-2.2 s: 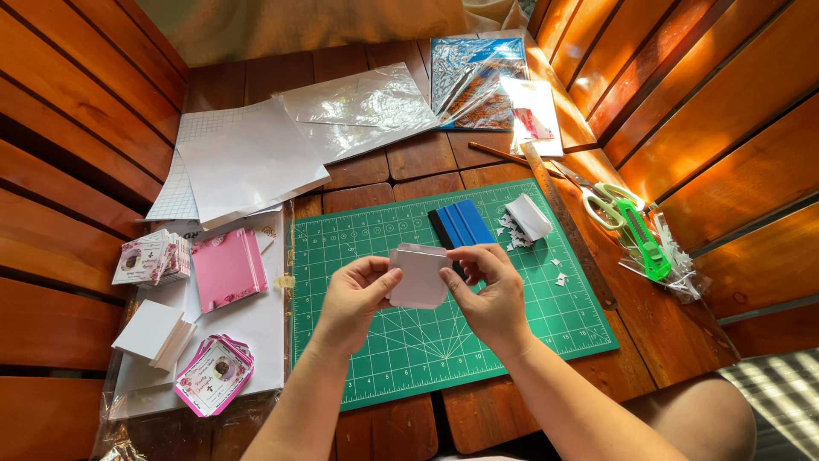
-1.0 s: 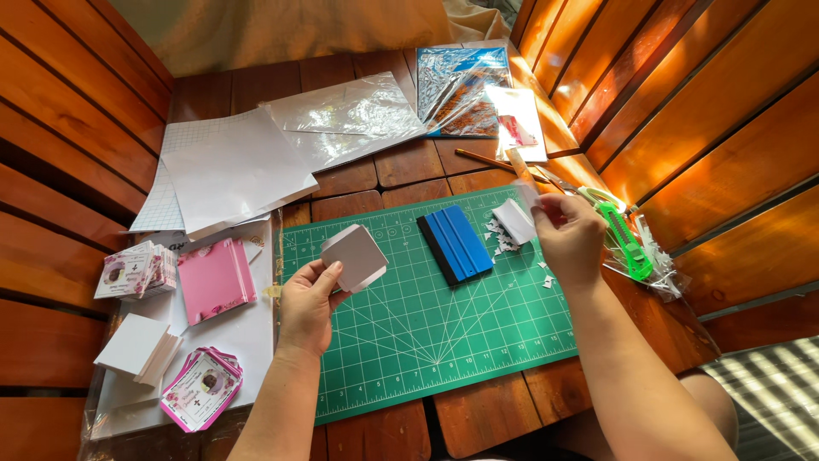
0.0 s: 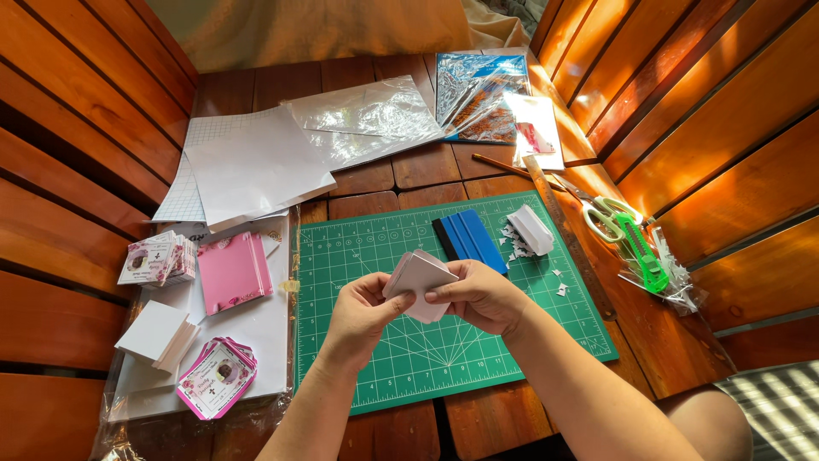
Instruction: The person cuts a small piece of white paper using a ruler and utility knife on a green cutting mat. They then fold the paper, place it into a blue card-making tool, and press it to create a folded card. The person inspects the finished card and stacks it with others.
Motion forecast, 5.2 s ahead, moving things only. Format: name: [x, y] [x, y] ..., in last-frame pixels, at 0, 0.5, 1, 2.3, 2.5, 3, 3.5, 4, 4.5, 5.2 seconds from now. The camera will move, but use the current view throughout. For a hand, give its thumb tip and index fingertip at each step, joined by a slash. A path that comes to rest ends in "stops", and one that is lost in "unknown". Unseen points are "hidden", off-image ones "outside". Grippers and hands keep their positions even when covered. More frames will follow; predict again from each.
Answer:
small pink-bordered card with white board backing: [421, 286] [423, 287] [413, 293] [395, 304] [393, 305] [394, 303] [395, 301] [410, 295] stops
blue squeegee with black felt edge: [470, 241] [470, 241] [470, 241] [402, 294] [401, 288] [397, 288] [407, 287] [442, 282] [440, 283] [452, 287]
left hand: [422, 294]/[413, 290] [413, 292]/[414, 281] [387, 335]/[406, 313] [391, 300]/[388, 292] [391, 302]/[388, 293] [387, 299]/[385, 291] [391, 297]/[390, 292] [395, 299]/[394, 296] stops
right hand: [422, 298]/[420, 285] [425, 302]/[432, 288] [467, 303]/[439, 284] [404, 297]/[402, 247] [402, 296]/[401, 247] [397, 291]/[400, 241] [404, 295]/[407, 241] [438, 291]/[442, 240] [434, 291]/[437, 240] [445, 292]/[449, 241]

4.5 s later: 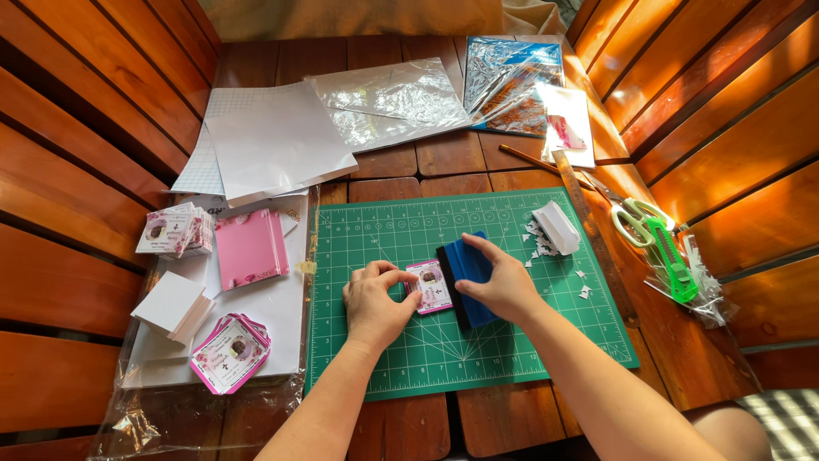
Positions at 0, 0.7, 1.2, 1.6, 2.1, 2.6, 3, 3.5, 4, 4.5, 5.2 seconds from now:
small pink-bordered card with white board backing: [429, 287] [431, 286] [425, 287] [426, 285] [411, 291] [411, 293] [411, 293] [419, 289] [430, 284] [432, 284] [448, 283]
blue squeegee with black felt edge: [468, 278] [479, 282] [457, 281] [465, 280] [434, 285] [429, 280] [432, 281] [443, 278] [475, 277] [502, 257] [505, 233]
left hand: [417, 292]/[416, 282] [418, 293]/[417, 284] [412, 289]/[411, 278] [412, 289]/[410, 279] [405, 287]/[406, 277] [407, 290]/[408, 277] [407, 289]/[407, 278] [412, 287]/[412, 277] [411, 286]/[412, 276] [425, 285]/[405, 259] [438, 287]/[435, 266]
right hand: [456, 284]/[462, 232] [467, 286]/[474, 234] [445, 287]/[451, 235] [452, 285]/[457, 234] [423, 289]/[429, 235] [420, 287]/[426, 235] [422, 286]/[429, 235] [431, 283]/[438, 234] [460, 280]/[471, 232] [482, 258]/[511, 211] [473, 239]/[456, 250]

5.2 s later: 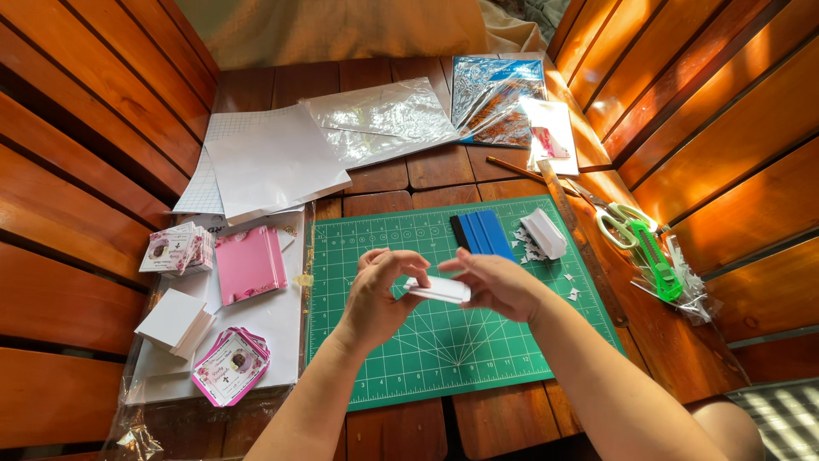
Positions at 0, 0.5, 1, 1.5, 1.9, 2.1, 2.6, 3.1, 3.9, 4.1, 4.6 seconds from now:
small pink-bordered card with white board backing: [438, 289] [443, 277] [441, 282] [446, 283] [443, 287] [444, 286] [441, 284] [449, 272] [447, 279] stops
left hand: [427, 292]/[423, 273] [424, 276]/[429, 264] [417, 274]/[427, 270] [418, 266]/[426, 281] [415, 264]/[425, 281] [415, 264]/[419, 288] [415, 269]/[422, 277] [424, 286]/[424, 266] [418, 280]/[425, 276] [426, 284]/[426, 282] [422, 271]/[432, 278]
right hand: [460, 246]/[446, 258] [446, 269]/[436, 260] [436, 276]/[432, 261] [437, 280]/[438, 261] [436, 284]/[440, 266] [436, 283]/[443, 269] [434, 278]/[438, 262] [440, 267]/[449, 255] [438, 275]/[445, 260] [437, 280]/[445, 265] [433, 287]/[444, 273]

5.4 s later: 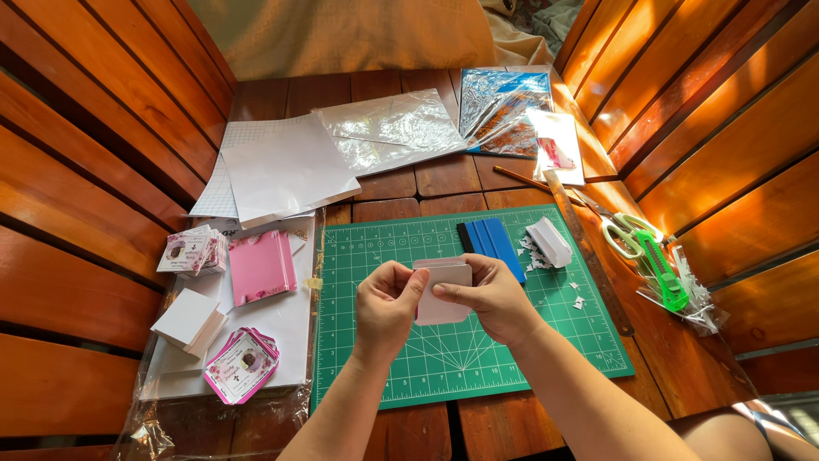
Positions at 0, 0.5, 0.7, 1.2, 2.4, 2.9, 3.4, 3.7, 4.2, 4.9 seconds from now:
small pink-bordered card with white board backing: [443, 291] [453, 280] [452, 278] [452, 281] [447, 298] [453, 271] [452, 293] stops
left hand: [425, 272]/[426, 285] [434, 286]/[442, 296] [434, 283]/[441, 291] [443, 296]/[439, 291] [434, 293]/[432, 289] [422, 292]/[423, 281] [427, 294]/[440, 285] [429, 289]/[436, 281] [431, 296]/[437, 279] [430, 301]/[433, 281]
right hand: [429, 291]/[440, 277] [439, 277]/[451, 267] [440, 273]/[454, 265] [441, 277]/[454, 268] [435, 303]/[444, 286] [463, 269]/[452, 250] [452, 287]/[441, 271] [452, 288]/[445, 272] [456, 280]/[451, 264] [455, 280]/[450, 264]

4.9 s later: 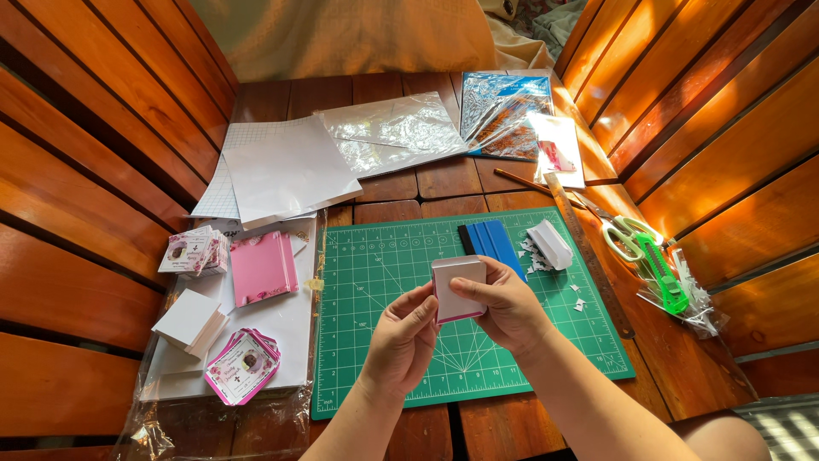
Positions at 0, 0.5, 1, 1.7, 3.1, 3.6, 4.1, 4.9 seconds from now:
small pink-bordered card with white board backing: [458, 289] [454, 293] [457, 284] [454, 286] [459, 282] [457, 284] [441, 301] [454, 287]
left hand: [432, 302]/[435, 282] [426, 295]/[430, 289] [422, 293]/[436, 288] [415, 285]/[439, 284] [422, 293]/[440, 296] [439, 295]/[443, 298] [409, 279]/[417, 296] [424, 294]/[432, 304]
right hand: [457, 281]/[452, 266] [451, 288]/[447, 274] [455, 275]/[448, 262] [448, 283]/[447, 268] [452, 278]/[461, 270] [451, 281]/[453, 268] [432, 298]/[431, 285] [444, 283]/[447, 272]

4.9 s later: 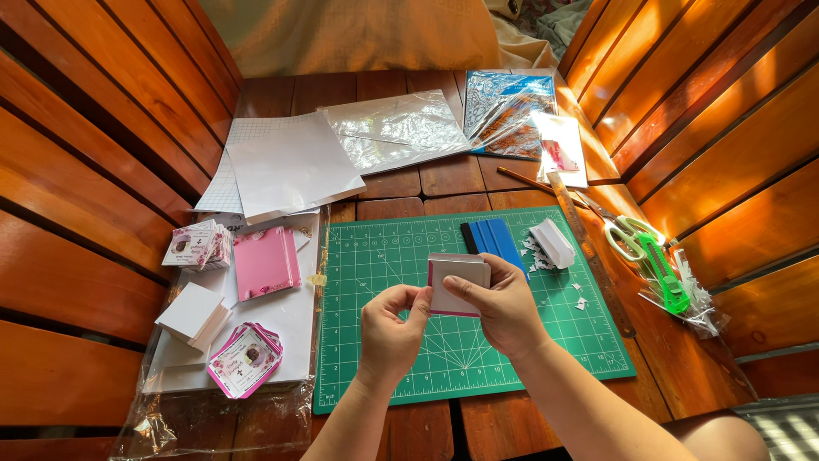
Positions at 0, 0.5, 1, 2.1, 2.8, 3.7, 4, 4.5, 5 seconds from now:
small pink-bordered card with white board backing: [458, 284] [461, 284] [455, 290] [458, 296] [458, 303] [459, 298] [451, 301] [459, 289] [461, 286]
left hand: [428, 291]/[436, 301] [431, 294]/[439, 290] [425, 295]/[432, 310] [429, 295]/[439, 288] [435, 291]/[433, 306] [435, 308]/[437, 290] [429, 290]/[424, 301] [425, 295]/[449, 294] [437, 296]/[446, 304]
right hand: [448, 281]/[452, 269] [453, 279]/[455, 266] [447, 288]/[452, 279] [457, 289]/[452, 271] [454, 300]/[446, 281] [458, 290]/[453, 274] [445, 299]/[446, 285] [453, 284]/[453, 270] [451, 281]/[452, 268]

